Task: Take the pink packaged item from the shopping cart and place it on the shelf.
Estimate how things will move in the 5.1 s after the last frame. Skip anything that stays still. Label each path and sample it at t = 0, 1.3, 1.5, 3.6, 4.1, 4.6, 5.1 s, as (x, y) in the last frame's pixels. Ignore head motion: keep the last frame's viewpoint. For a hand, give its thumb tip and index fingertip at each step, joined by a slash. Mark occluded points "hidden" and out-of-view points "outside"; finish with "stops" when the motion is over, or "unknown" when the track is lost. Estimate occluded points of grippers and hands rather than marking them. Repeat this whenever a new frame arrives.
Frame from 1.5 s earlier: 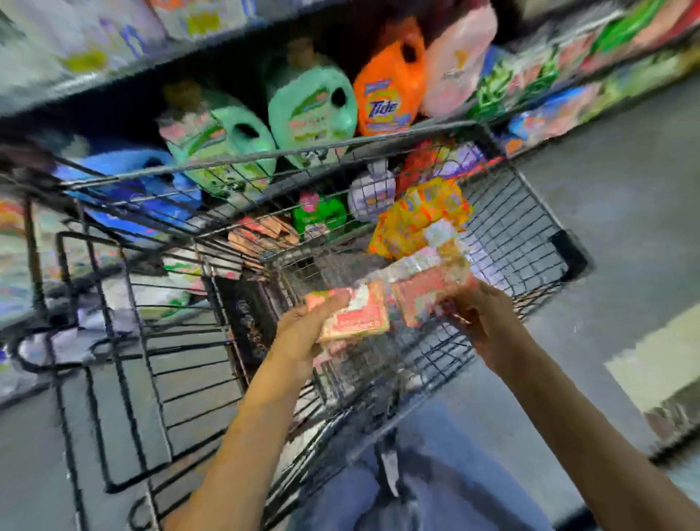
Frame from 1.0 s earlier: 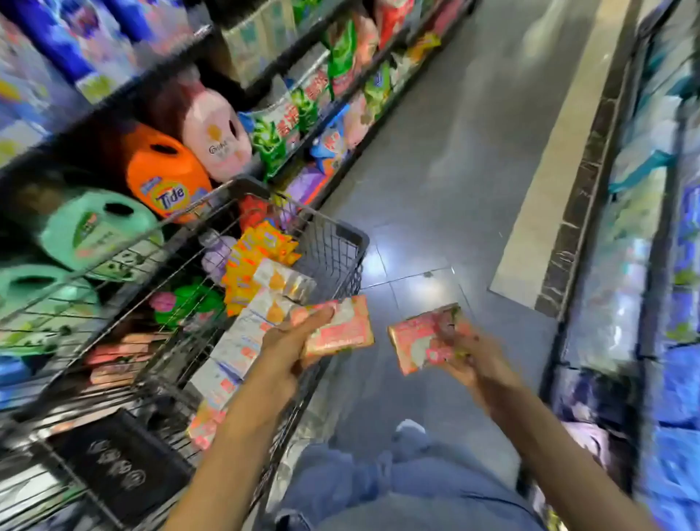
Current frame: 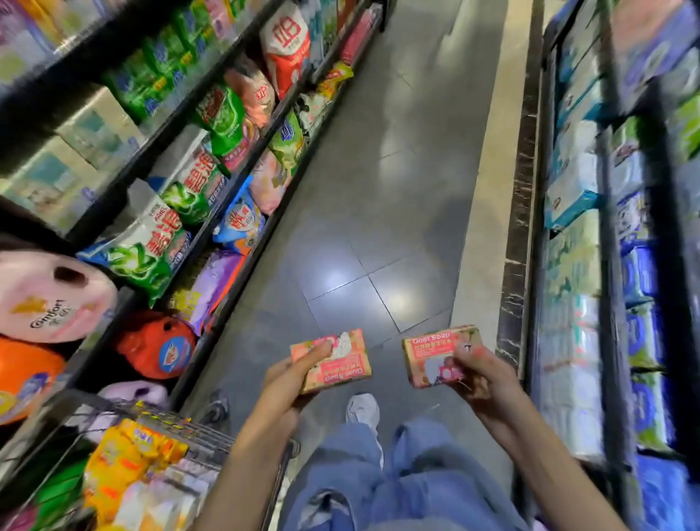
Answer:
pink Goat Soap box: (331, 360) (275, 53) (260, 5) hidden hidden outside outside
pink Goat Soap box: (443, 356) (324, 40) outside outside outside outside outside
left hand: (332, 346)/(331, 346) (270, 38)/(269, 51) outside/(257, 15) unknown
right hand: (453, 348)/(448, 347) (323, 23)/(322, 28) outside outside outside outside outside

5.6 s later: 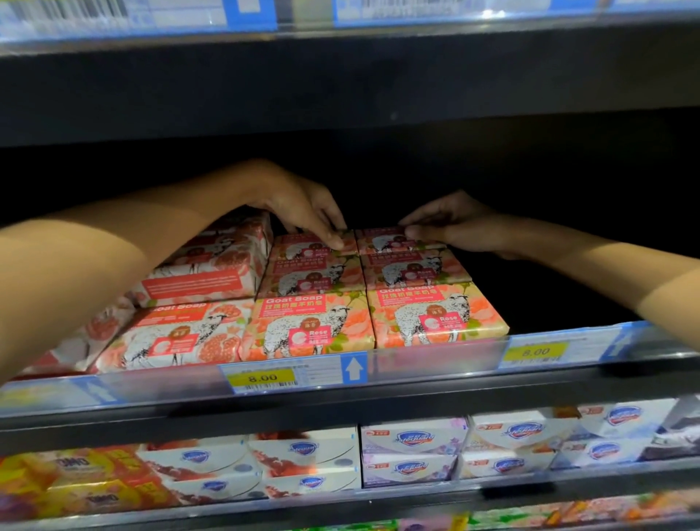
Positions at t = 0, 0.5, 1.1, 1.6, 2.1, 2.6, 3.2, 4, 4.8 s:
left hand: (343, 250)/(344, 245) (369, 226)/(366, 199) outside outside unknown
right hand: (404, 230)/(395, 225) (394, 223)/(382, 190) outside outside unknown

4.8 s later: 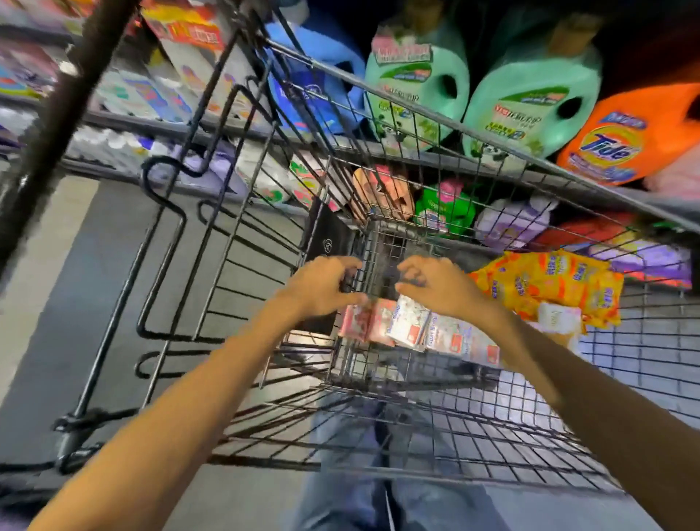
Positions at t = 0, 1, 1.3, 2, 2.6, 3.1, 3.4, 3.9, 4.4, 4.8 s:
pink Goat Soap box: (355, 320) (356, 315) (359, 308) (370, 277) (388, 237) (418, 254) (405, 326) (464, 495) outside outside
pink Goat Soap box: (384, 322) (383, 317) (385, 308) (397, 282) (430, 252) (484, 281) (525, 350) outside outside outside
left hand: (370, 298)/(364, 264) (358, 302)/(365, 287) (360, 294)/(364, 287) (379, 268)/(378, 270) (384, 233)/(385, 228) (393, 237)/(400, 235) (370, 305)/(384, 309) (434, 444)/(435, 437) outside outside
right hand: (395, 285)/(397, 270) (388, 303)/(389, 300) (388, 299)/(391, 299) (399, 273)/(403, 272) (440, 243)/(434, 246) (493, 270)/(495, 266) (543, 341)/(536, 314) outside outside outside

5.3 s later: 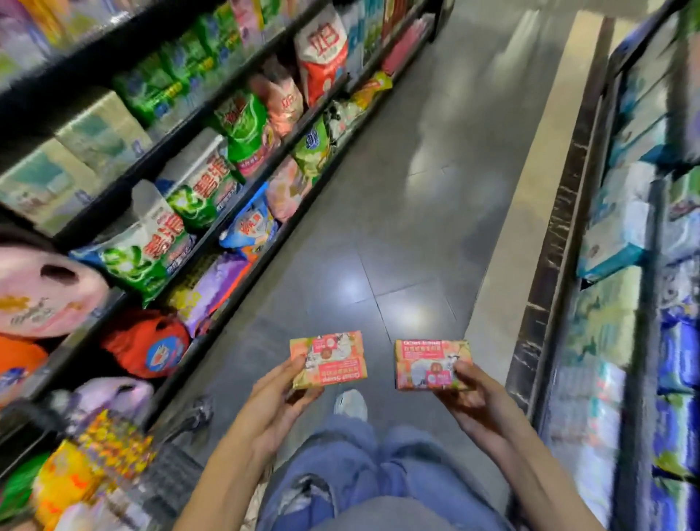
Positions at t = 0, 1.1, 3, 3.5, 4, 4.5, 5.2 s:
pink Goat Soap box: (328, 359) (315, 103) outside outside outside outside outside
pink Goat Soap box: (433, 365) (368, 56) outside outside outside outside outside
left hand: (305, 359)/(315, 356) (302, 98)/(304, 100) outside outside outside outside outside
right hand: (461, 369)/(450, 363) (377, 26)/(368, 60) outside outside outside outside outside

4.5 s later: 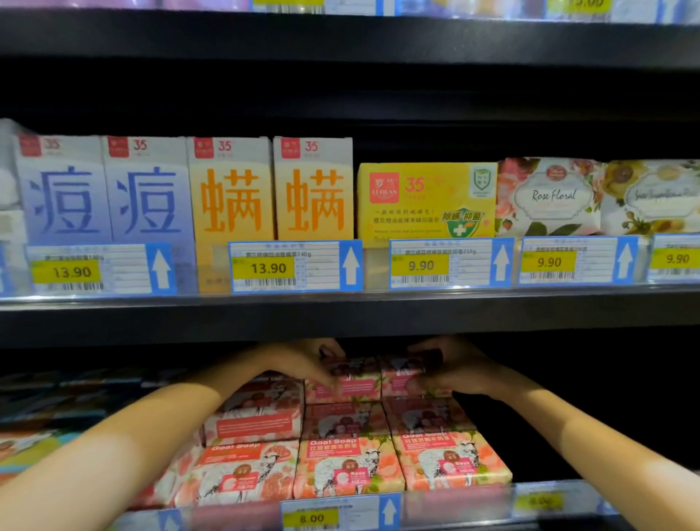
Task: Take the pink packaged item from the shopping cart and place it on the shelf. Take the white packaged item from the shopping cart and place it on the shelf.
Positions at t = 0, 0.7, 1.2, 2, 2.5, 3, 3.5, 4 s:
left hand: (342, 385)/(342, 353) (375, 400)/(362, 348) outside unknown
right hand: (408, 386)/(406, 344) (399, 397)/(398, 352) outside unknown

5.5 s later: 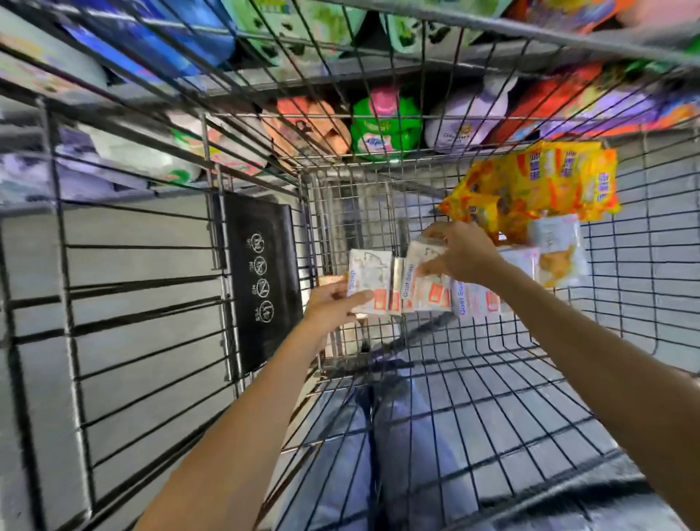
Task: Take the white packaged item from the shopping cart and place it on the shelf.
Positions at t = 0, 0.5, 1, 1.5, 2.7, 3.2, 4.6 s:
white Goat Soap box: (370, 281) (393, 295) outside outside outside outside hidden
white Goat Soap box: (427, 278) (520, 306) outside outside outside outside hidden
left hand: (372, 296)/(365, 288) (390, 323)/(381, 321) (660, 513)/(661, 510) outside outside outside unknown
right hand: (412, 272)/(423, 235) (532, 299)/(544, 297) outside outside outside outside unknown

